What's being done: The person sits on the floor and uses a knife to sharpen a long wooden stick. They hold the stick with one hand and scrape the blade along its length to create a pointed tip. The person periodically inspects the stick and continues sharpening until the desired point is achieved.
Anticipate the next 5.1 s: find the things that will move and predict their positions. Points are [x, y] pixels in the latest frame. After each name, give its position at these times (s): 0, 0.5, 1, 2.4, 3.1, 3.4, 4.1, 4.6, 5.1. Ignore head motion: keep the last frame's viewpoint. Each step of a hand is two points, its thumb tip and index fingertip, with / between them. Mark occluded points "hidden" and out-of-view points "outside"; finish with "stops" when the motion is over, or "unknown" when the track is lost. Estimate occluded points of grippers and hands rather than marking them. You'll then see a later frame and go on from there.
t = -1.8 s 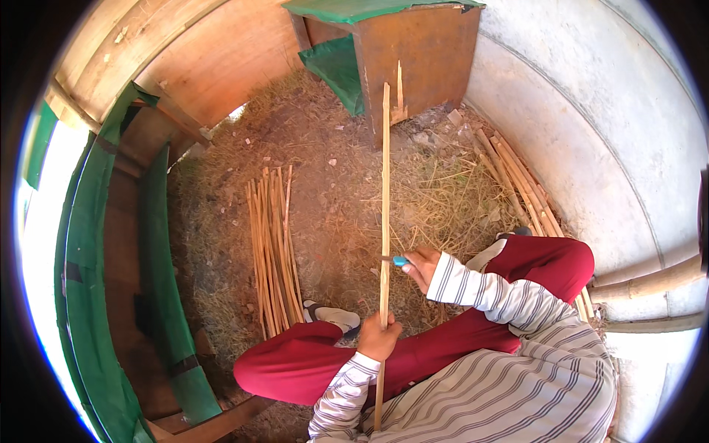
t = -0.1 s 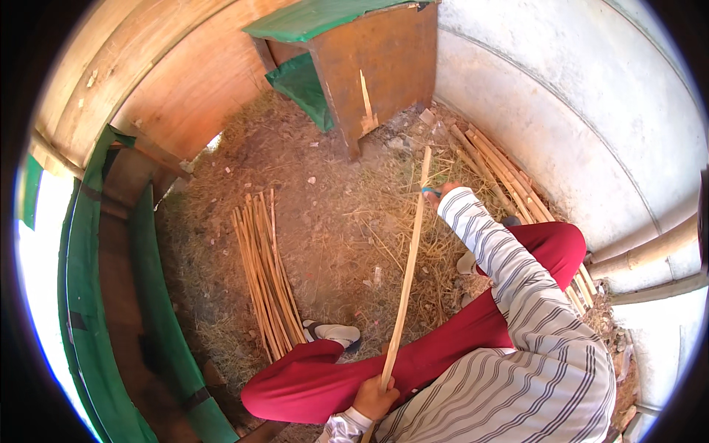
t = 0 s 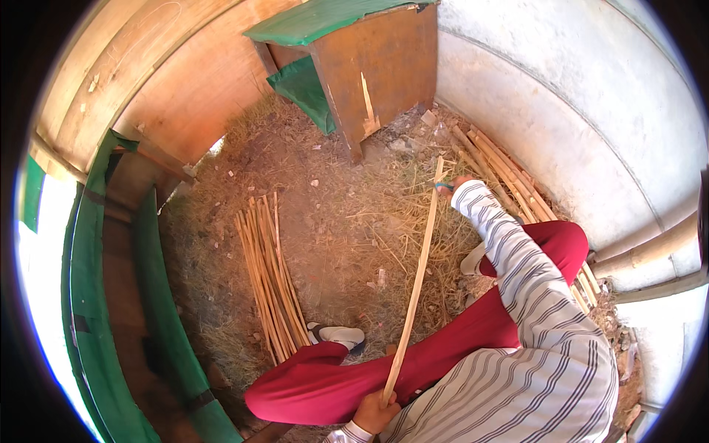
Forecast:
long wooden stick: [413, 305] [387, 285] [388, 299] [390, 315] [390, 318] [406, 307] [385, 317] [392, 315] [392, 317]
blue-handled knife: [441, 185] [421, 200] [391, 290] [395, 297] [396, 274] [442, 244] [391, 294] [419, 255] [395, 299]
left hand: [397, 405]/[389, 405] [397, 372]/[386, 375] [401, 346]/[391, 343] [403, 347]/[395, 351] [403, 350]/[394, 354] [408, 356]/[400, 358] [399, 348]/[392, 351] [404, 355]/[397, 355] [403, 354]/[396, 353]
right hand: [434, 193]/[451, 197] [424, 203]/[428, 219] [396, 295]/[415, 297] [396, 302]/[410, 298] [399, 278]/[412, 275] [436, 242]/[451, 247] [394, 297]/[414, 299] [419, 261]/[437, 263] [396, 299]/[415, 302]

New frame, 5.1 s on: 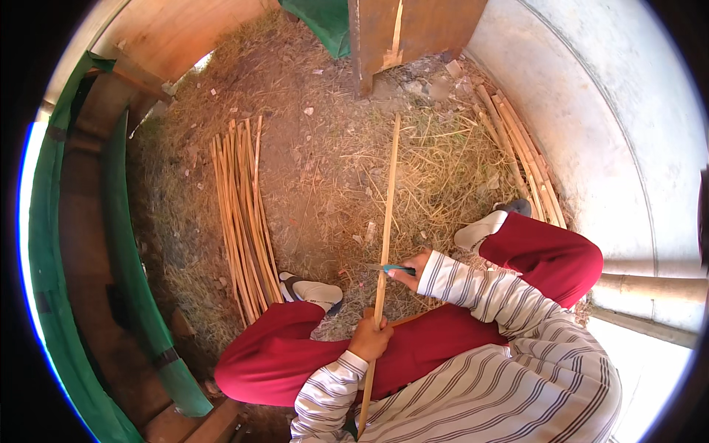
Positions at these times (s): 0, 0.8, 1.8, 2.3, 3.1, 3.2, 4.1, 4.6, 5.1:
long wooden stick: [381, 285] [384, 277] [378, 277] [377, 276] [381, 262] [380, 261] [382, 276] stops
blue-handled knife: [390, 268] [396, 222] [391, 193] [391, 189] [395, 158] [395, 154] [403, 243] [391, 262] [395, 207]
right hand: [393, 270]/[411, 274] [396, 233]/[412, 238] [392, 199]/[405, 197] [392, 195]/[401, 192] [396, 162]/[413, 162] [397, 158]/[415, 158] [409, 244]/[420, 248] [393, 265]/[409, 254] [394, 212]/[410, 203]

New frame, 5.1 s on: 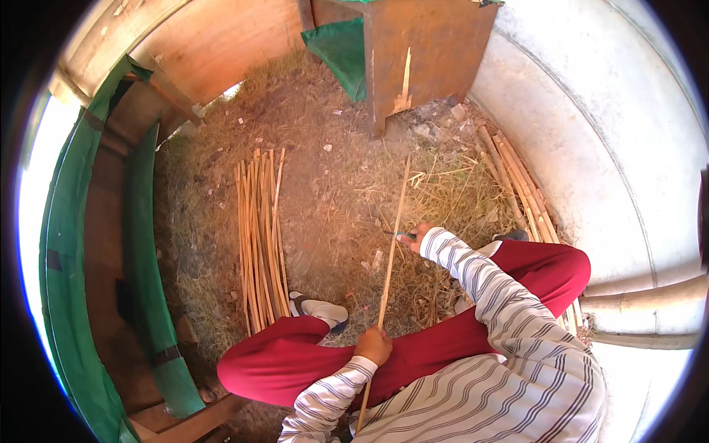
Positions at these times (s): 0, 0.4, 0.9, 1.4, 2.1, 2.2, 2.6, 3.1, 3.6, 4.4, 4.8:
long wooden stick: [384, 297] [385, 293] [389, 285] [379, 280] [386, 274] [382, 278] [377, 292] [386, 271] [381, 282] [390, 286] [388, 279]
blue-handled knife: [401, 236] [404, 215] [411, 191] [417, 186] [425, 180] [420, 183] [393, 261] [399, 264] [396, 251] [412, 239] [396, 268]
left hand: [388, 336]/[381, 335] [386, 335]/[380, 336] [387, 346]/[379, 343] [376, 348]/[370, 351] [371, 350]/[364, 353] [370, 352]/[363, 354] [378, 346]/[366, 351] [384, 322]/[377, 322] [379, 338]/[373, 337] [379, 361]/[373, 360] [389, 325]/[384, 324]
right hand: [400, 240]/[415, 234] [403, 219]/[415, 218] [406, 189]/[422, 193] [403, 188]/[418, 187] [414, 174]/[414, 187] [408, 179]/[408, 195] [396, 264]/[407, 270] [404, 273]/[410, 267] [396, 263]/[405, 258] [411, 245]/[427, 254] [412, 277]/[416, 276]

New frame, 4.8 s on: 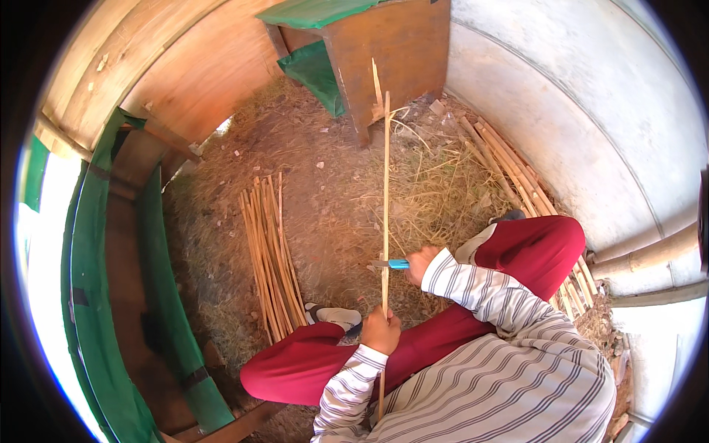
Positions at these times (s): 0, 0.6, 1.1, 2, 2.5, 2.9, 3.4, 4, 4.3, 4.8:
long wooden stick: [385, 275] [397, 288] [398, 277] [390, 271] [392, 275] [416, 285] [392, 282] [386, 276] [409, 282] [392, 274]
blue-handled knife: [393, 264] [408, 202] [413, 165] [396, 249] [398, 217] [451, 155] [425, 183] [395, 266] [425, 212] [398, 248]
left hand: [392, 317]/[387, 317] [403, 342]/[396, 340] [397, 345]/[392, 347] [402, 317]/[394, 316] [401, 324]/[395, 323] [405, 353]/[399, 351] [394, 345]/[388, 345] [391, 314]/[384, 314] [406, 327]/[399, 324] [401, 319]/[395, 317]
right hand: [409, 270]/[413, 268] [422, 209]/[424, 205] [425, 184]/[431, 180] [415, 250]/[418, 247] [413, 220]/[417, 219] [465, 166]/[468, 161] [429, 201]/[443, 201] [412, 270]/[418, 266] [436, 228]/[440, 227] [414, 246]/[418, 247]

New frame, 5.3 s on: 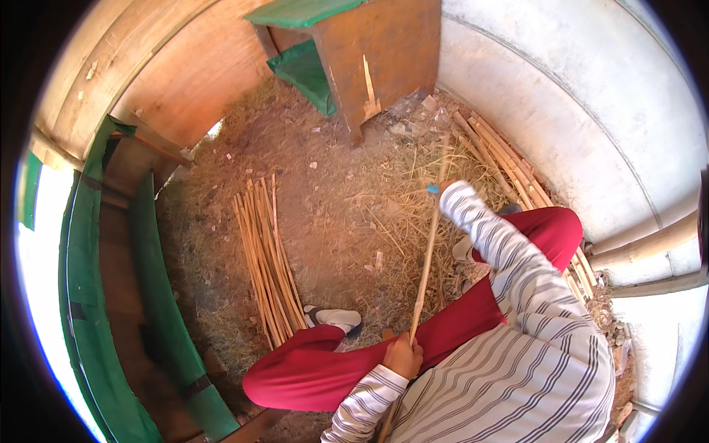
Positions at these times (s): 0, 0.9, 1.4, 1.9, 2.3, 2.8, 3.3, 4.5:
long wooden stick: [422, 290] [399, 283] [391, 274] [395, 283] [398, 285] [383, 287] [392, 285] [385, 281]
blue-handled knife: [431, 189] [404, 214] [398, 235] [400, 219] [407, 173] [405, 192] [394, 252] [401, 265]
left hand: [415, 342]/[410, 339] [409, 335]/[403, 334] [406, 325]/[396, 324] [412, 339]/[402, 338] [405, 367]/[395, 366] [397, 359]/[384, 355] [410, 331]/[398, 325] [404, 329]/[388, 323]
right hand: [442, 202]/[447, 200] [420, 224]/[424, 223] [418, 244]/[420, 238] [420, 222]/[422, 219] [419, 178]/[421, 170] [426, 209]/[426, 204] [414, 253]/[418, 251] [422, 273]/[422, 267]

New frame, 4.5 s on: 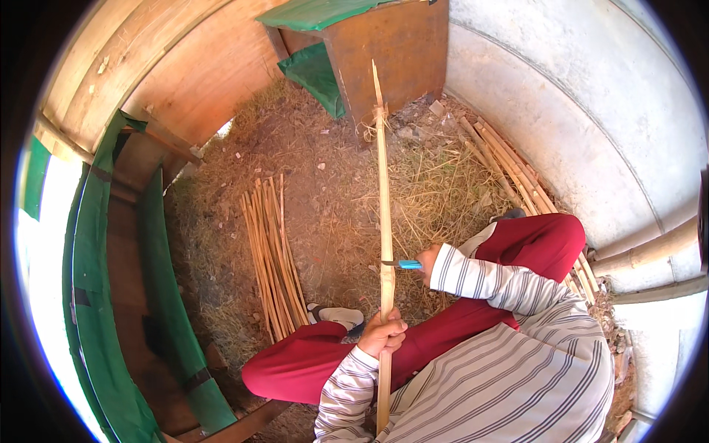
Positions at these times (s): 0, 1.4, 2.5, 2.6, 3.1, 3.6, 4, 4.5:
long wooden stick: [388, 279] [403, 282] [406, 291] [399, 292] [397, 291] [397, 296] [384, 294] [378, 289]
blue-handled knife: [404, 265] [426, 168] [438, 174] [428, 179] [418, 179] [415, 190] [418, 187] [401, 225]
left hand: [405, 326]/[389, 320] [399, 381]/[385, 369] [395, 392]/[389, 392] [391, 395]/[389, 394] [395, 398]/[390, 398] [402, 407]/[391, 407] [390, 406]/[375, 398] [385, 402]/[370, 394]
right hand: [424, 273]/[425, 267] [438, 177]/[441, 168] [453, 176]/[456, 172] [443, 181]/[446, 177] [431, 185]/[434, 179] [429, 190]/[432, 187] [412, 204]/[425, 204] [387, 237]/[397, 253]

